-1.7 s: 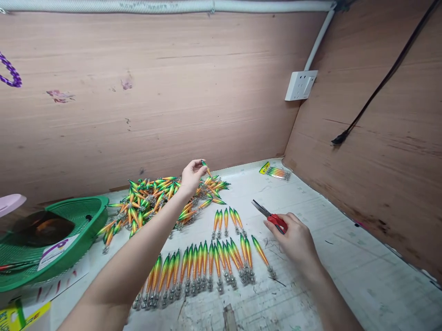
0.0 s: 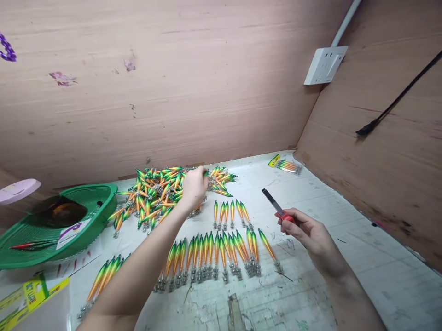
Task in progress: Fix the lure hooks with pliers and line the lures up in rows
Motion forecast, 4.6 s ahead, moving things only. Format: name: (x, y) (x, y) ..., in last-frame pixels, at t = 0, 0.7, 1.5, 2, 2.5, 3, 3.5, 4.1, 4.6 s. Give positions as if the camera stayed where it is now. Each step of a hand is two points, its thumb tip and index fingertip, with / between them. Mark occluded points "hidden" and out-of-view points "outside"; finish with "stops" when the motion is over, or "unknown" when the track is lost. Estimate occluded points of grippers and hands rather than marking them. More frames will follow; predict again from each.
green and orange lure: (206, 173) (193, 169) (220, 197) (226, 212) (255, 207) (250, 212) stops
green and orange lure: hidden hidden hidden hidden hidden hidden hidden (201, 167) (217, 202)
left hand: (210, 176)/(209, 174) (192, 167)/(189, 164) (221, 189)/(222, 177) (238, 205)/(235, 195) (263, 201)/(258, 195) (208, 179)/(202, 174) (206, 176)/(200, 172) (203, 170)/(195, 171) (217, 192)/(210, 193)
right hand: (283, 220)/(278, 223) (275, 223)/(273, 224) (274, 223)/(273, 224) (275, 224)/(274, 224) (287, 213)/(285, 215) (285, 214)/(284, 214) (284, 214)/(284, 215) (283, 215)/(282, 215) (279, 216)/(279, 217)

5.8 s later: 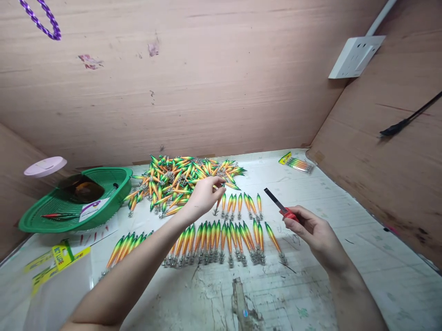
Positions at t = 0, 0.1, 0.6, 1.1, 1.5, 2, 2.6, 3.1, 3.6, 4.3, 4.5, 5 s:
green and orange lure: (219, 200) (222, 192) (229, 198) (238, 206) stops
green and orange lure: hidden hidden hidden hidden hidden (231, 182) (234, 196) (227, 189) (220, 203) stops
green and orange lure: hidden hidden hidden hidden hidden hidden hidden hidden hidden (219, 167) (198, 154) (207, 160)
left hand: (224, 190)/(227, 185) (223, 194)/(224, 189) (232, 199)/(227, 193) (220, 185)/(215, 181) (212, 176)/(213, 174) (223, 184)/(221, 170) (232, 198)/(234, 167) (223, 191)/(226, 182) (231, 193)/(229, 187) (222, 166)/(221, 163) (203, 156)/(202, 152) (206, 157)/(202, 153)

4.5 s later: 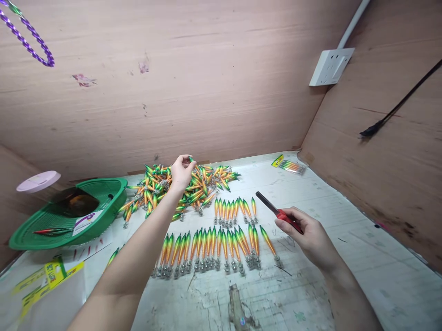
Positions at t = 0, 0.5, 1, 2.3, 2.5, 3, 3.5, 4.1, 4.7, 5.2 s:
red-handled pliers: (280, 213) (278, 214) (277, 224) (262, 241) (263, 243) (317, 219) (355, 206) (352, 207) (335, 204) (325, 204)
green and orange lure: (191, 161) (199, 167) (219, 191) (234, 209) (231, 209) (224, 209) (212, 202) (212, 210) stops
left hand: (196, 163)/(195, 159) (198, 164)/(194, 160) (220, 189)/(220, 175) (239, 210)/(244, 198) (234, 208)/(241, 195) (221, 206)/(231, 190) (211, 203)/(215, 194) (199, 188)/(205, 190) (197, 197)/(202, 198) (205, 191)/(204, 190)
right hand: (275, 219)/(276, 221) (273, 219)/(274, 221) (272, 232)/(270, 228) (257, 249)/(263, 251) (257, 251)/(263, 253) (330, 223)/(302, 221) (386, 213)/(340, 204) (377, 209)/(333, 205) (359, 207)/(319, 207) (345, 204)/(308, 208)

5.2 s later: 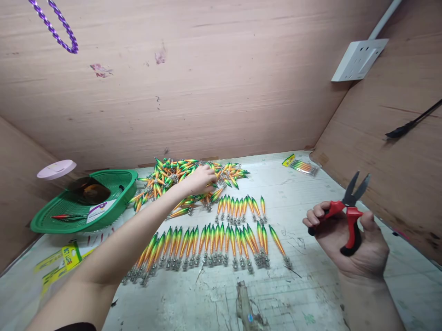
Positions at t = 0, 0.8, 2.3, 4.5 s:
red-handled pliers: (347, 208) (279, 244) (270, 247) outside
green and orange lure: (212, 177) (237, 202) (240, 213) (114, 324)
left hand: (215, 187)/(214, 186) (244, 200)/(234, 194) (255, 218)/(242, 208) (111, 322)/(134, 307)
right hand: (372, 209)/(327, 211) (281, 256)/(275, 253) (265, 255)/(270, 256) outside

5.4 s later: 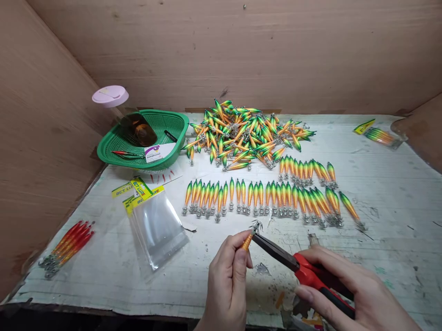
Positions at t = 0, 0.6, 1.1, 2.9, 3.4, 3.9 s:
red-handled pliers: (301, 268) (302, 266) (305, 268) hidden hidden (400, 240)
green and orange lure: (246, 245) (248, 246) (250, 246) (192, 191) (201, 160) (314, 166)
left hand: (242, 248)/(251, 235) (244, 254)/(250, 232) (245, 260)/(249, 231) (199, 193)/(208, 188) (205, 165)/(206, 172) (304, 171)/(304, 181)
right hand: (294, 284)/(299, 280) (295, 280)/(296, 275) (297, 279)/(316, 294) unknown

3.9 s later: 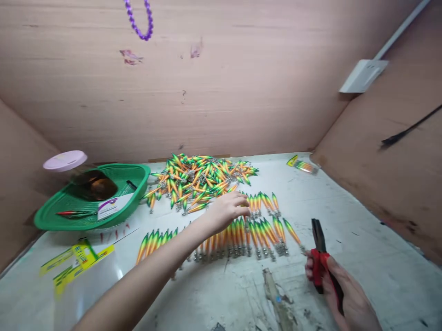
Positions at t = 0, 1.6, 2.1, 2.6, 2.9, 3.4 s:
red-handled pliers: (320, 258) (334, 268) (323, 280) (308, 295) (304, 297) (302, 297)
green and orange lure: (245, 204) (278, 203) stops
green and orange lure: hidden (242, 188) (273, 274) (262, 266) (257, 268) (253, 271)
left hand: (242, 208)/(246, 217) (243, 183)/(242, 189) (280, 261)/(270, 259) (276, 268)/(274, 258) (268, 268)/(271, 260) (261, 271)/(269, 265)
right hand: (322, 260)/(309, 257) (343, 273)/(320, 264) unknown

